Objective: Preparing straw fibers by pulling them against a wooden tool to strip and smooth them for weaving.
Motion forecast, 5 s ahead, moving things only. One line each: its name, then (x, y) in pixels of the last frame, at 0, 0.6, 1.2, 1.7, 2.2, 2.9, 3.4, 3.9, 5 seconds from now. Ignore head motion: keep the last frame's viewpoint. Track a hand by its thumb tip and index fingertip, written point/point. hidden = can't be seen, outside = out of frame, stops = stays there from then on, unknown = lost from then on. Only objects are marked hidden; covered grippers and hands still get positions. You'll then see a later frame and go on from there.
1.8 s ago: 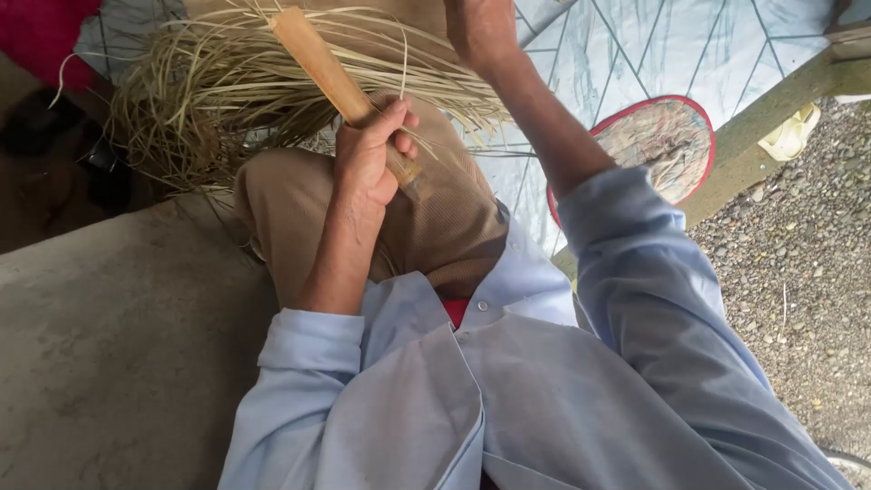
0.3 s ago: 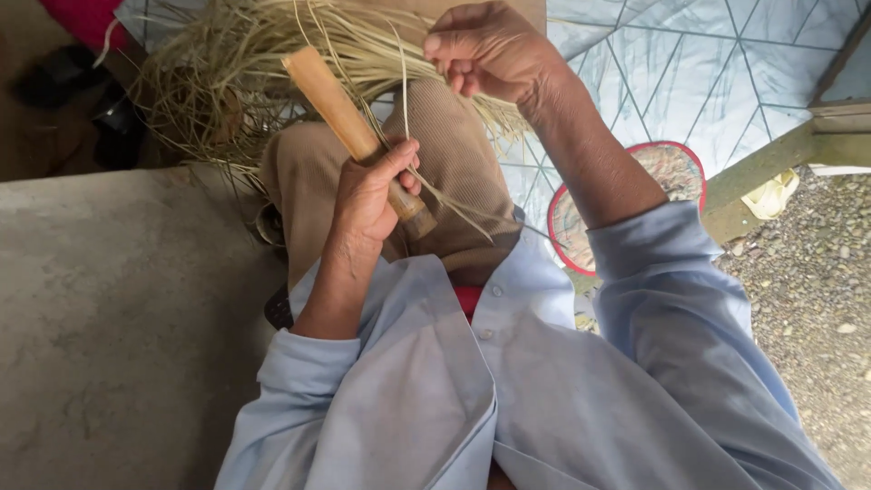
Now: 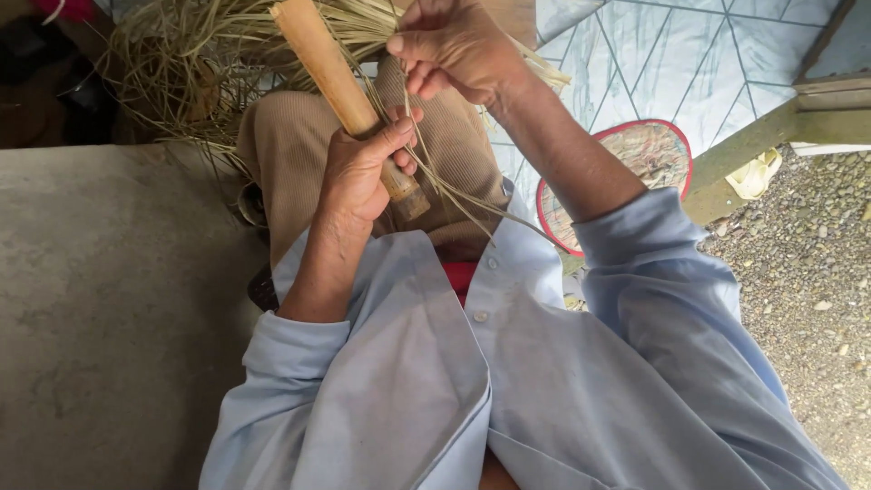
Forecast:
flat wooden stripping tool: (350, 106) (352, 119) (274, 109) (270, 107) (314, 104) (316, 105) (412, 105) (414, 128) (164, 88)
small bunch of straw strands: (408, 139) (407, 149) (383, 159) (382, 156) (394, 127) (380, 142) (458, 159) (441, 185) (296, 132)
left hand: (406, 124)/(406, 118) (411, 136)/(409, 127) (331, 103)/(324, 106) (322, 97)/(317, 106) (372, 121)/(371, 121) (374, 121)/(367, 127) (459, 131)/(457, 123) (452, 158)/(451, 159) (288, 106)/(284, 99)
right hand: (390, 48)/(397, 43) (389, 110)/(391, 111) (434, 164)/(439, 163) (450, 163)/(458, 172) (444, 137)/(449, 141) (594, 49)/(593, 51) (487, 137)/(490, 135) (473, 86)/(443, 109) (350, 26)/(347, 27)

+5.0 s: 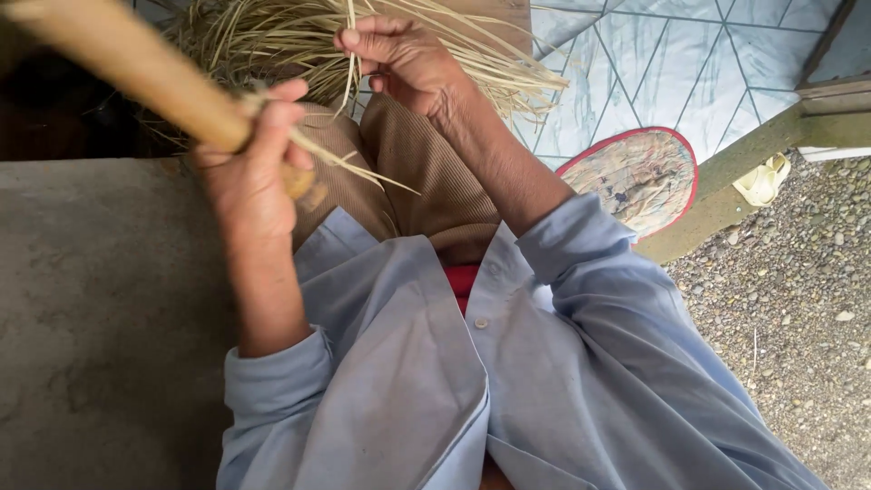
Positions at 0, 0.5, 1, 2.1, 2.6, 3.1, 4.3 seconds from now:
flat wooden stripping tool: (170, 93) (156, 115) (5, 286) (407, 188) (365, 139) (391, 180) (321, 138)
small bunch of straw strands: (297, 136) (281, 100) outside (428, 201) (428, 166) (422, 180) (419, 145)
left hand: (288, 109)/(284, 103) (268, 133)/(257, 120) outside (421, 216)/(415, 219) (399, 141)/(381, 118) (460, 193)/(447, 186) (366, 121)/(351, 102)
right hand: (349, 36)/(346, 37) (351, 4)/(351, 8) outside (707, 95)/(775, 54) (485, 191)/(478, 183) (454, 223)/(454, 218) (484, 194)/(478, 191)

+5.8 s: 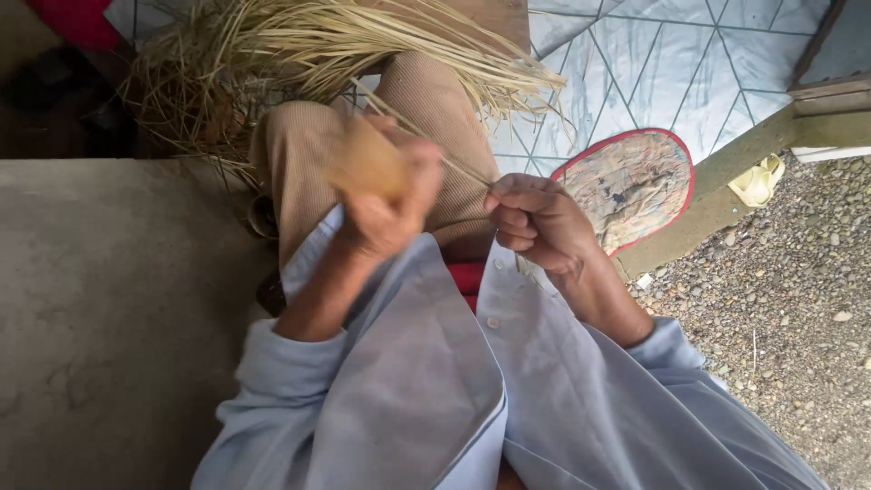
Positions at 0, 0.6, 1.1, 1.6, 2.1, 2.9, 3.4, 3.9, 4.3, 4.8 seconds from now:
flat wooden stripping tool: (373, 169) (285, 58) (491, 151) (277, 50) (407, 124) (412, 147) (442, 208) (369, 179) (60, 24) (468, 144)
small bunch of straw strands: (442, 158) (410, 150) (465, 175) (452, 139) (453, 164) (441, 136) (458, 224) (449, 173) (270, 81) (374, 150)
left hand: (423, 168)/(383, 129) (320, 41)/(341, 72) (497, 153)/(477, 175) (301, 27)/(319, 56) (444, 97)/(423, 108) (466, 149)/(455, 161) (450, 228)/(421, 238) (391, 200)/(375, 213) (70, 104)/(71, 109) (480, 158)/(475, 156)
right hand: (495, 190)/(495, 199) (485, 220)/(483, 234) (481, 205)/(473, 200) (539, 215)/(530, 221) (482, 190)/(479, 204) (459, 182)/(454, 193) (459, 223)/(462, 219) (551, 152)/(536, 146) (564, 154)/(553, 148) (470, 190)/(463, 187)

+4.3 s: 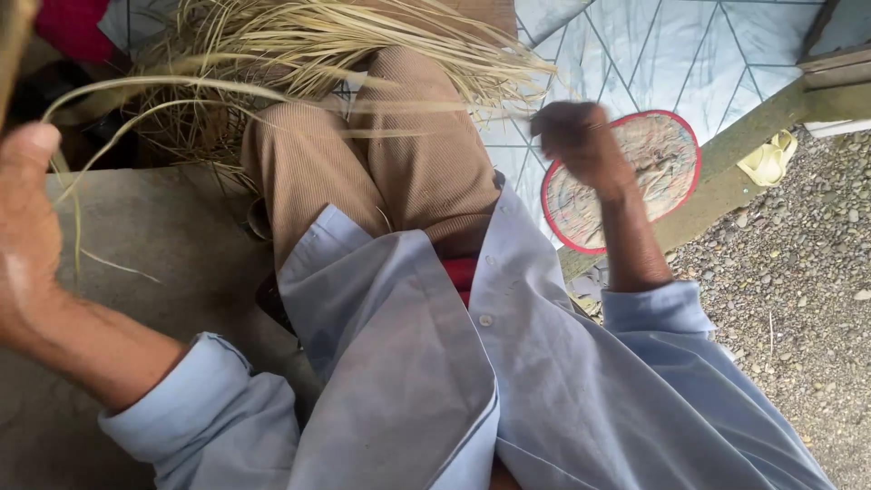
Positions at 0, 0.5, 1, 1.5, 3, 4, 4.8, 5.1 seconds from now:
flat wooden stripping tool: (11, 54) (442, 138) (330, 83) (268, 86) (466, 126) (482, 143) (381, 96) (441, 117)
small bunch of straw strands: (231, 93) (348, 153) (400, 165) (388, 154) (354, 158) (369, 151) (441, 166) (342, 140)
left hand: (31, 134)/(35, 139) (456, 151)/(452, 149) (338, 87)/(333, 106) (310, 95)/(309, 91) (472, 143)/(454, 158) (494, 151)/(474, 178) (400, 101)/(385, 135) (448, 126)/(431, 145)
right hand: (544, 138)/(532, 134) (449, 185)/(442, 182) (510, 222)/(504, 233) (491, 192)/(482, 202) (466, 203)/(471, 225) (471, 203)/(468, 221) (586, 164)/(573, 99) (435, 180)/(434, 190)

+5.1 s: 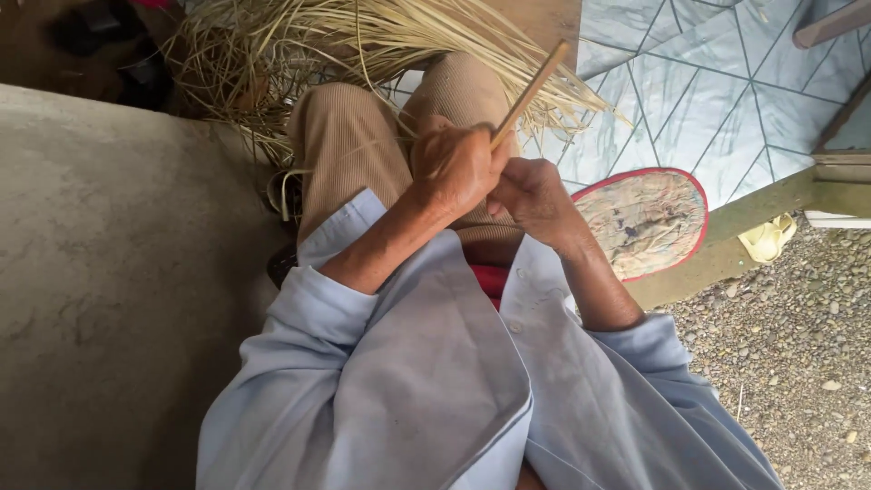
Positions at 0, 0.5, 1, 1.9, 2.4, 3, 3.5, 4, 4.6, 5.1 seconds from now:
flat wooden stripping tool: (504, 129) (457, 96) (337, 33) (352, 62) (498, 156) (412, 79) (513, 133) (438, 80) (515, 140) (399, 64)
small bunch of straw strands: (406, 129) (459, 161) (438, 146) (447, 153) (412, 143) (455, 171) (495, 204) (475, 179) (411, 147) (452, 169)
left hand: (509, 139)/(486, 154) (464, 104)/(446, 128) (351, 33)/(333, 52) (373, 51)/(376, 64) (505, 181)/(475, 199) (430, 88)/(409, 104) (513, 157)/(485, 178) (441, 95)/(433, 112) (513, 153)/(490, 166) (397, 73)/(408, 19)
right hand: (486, 186)/(482, 196) (506, 208)/(503, 224) (544, 231)/(541, 243) (535, 231)/(531, 247) (507, 224)/(500, 227) (540, 239)/(532, 257) (514, 219)/(521, 242) (562, 251)/(558, 257) (489, 200)/(483, 205) (544, 242)/(547, 256)

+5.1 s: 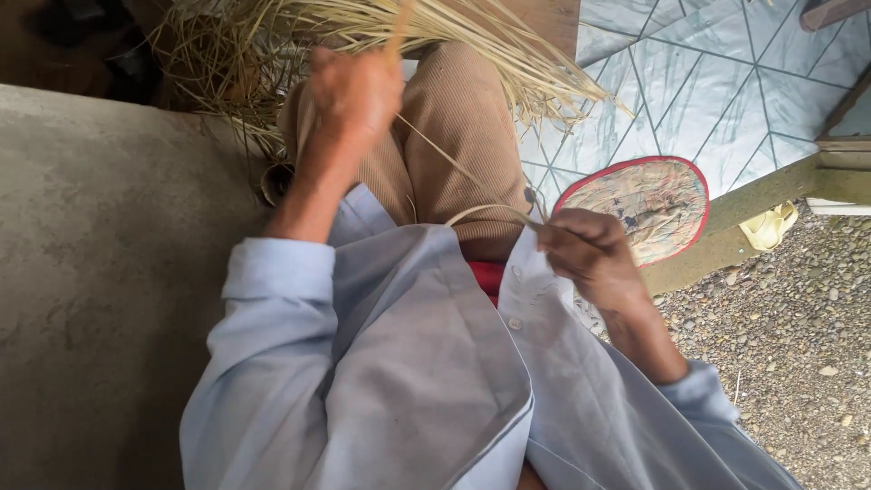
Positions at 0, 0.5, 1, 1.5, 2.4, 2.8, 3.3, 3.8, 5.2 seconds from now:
flat wooden stripping tool: (393, 52) (440, 160) (364, 62) (420, 139) (457, 144) (472, 146) (368, 56) (302, 53) (327, 77)
small bunch of straw strands: (449, 161) (497, 160) (463, 161) (483, 121) (356, 80) (490, 172) (442, 147) (468, 31) (476, 18)
left hand: (391, 61)/(401, 3) (477, 136)/(469, 140) (393, 43)/(380, 61) (457, 160)/(450, 159) unknown
right hand: (543, 235)/(547, 249) (537, 194)/(533, 203) (532, 217)/(521, 234) (524, 173)/(517, 176) (550, 181)/(544, 188) (493, 192)/(492, 194) (562, 218)/(562, 221) (591, 187)/(593, 186) (566, 81)/(573, 79)

